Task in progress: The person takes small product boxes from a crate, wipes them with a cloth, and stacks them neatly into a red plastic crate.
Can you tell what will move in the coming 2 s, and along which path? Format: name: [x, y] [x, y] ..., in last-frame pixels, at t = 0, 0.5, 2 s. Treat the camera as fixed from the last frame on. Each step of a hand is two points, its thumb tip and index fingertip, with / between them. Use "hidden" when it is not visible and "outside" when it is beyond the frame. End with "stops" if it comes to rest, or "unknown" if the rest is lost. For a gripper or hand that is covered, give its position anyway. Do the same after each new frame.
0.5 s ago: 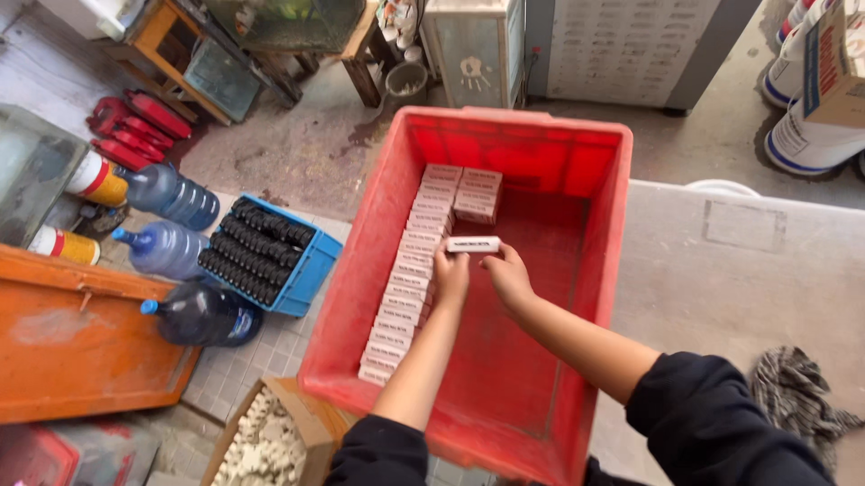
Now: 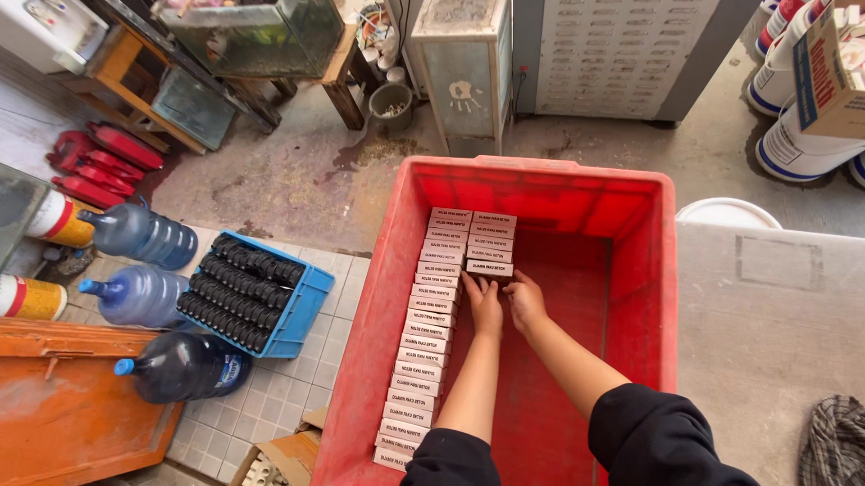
right hand: [502, 289]/[513, 272] [502, 284]/[516, 269] [499, 285]/[498, 253]

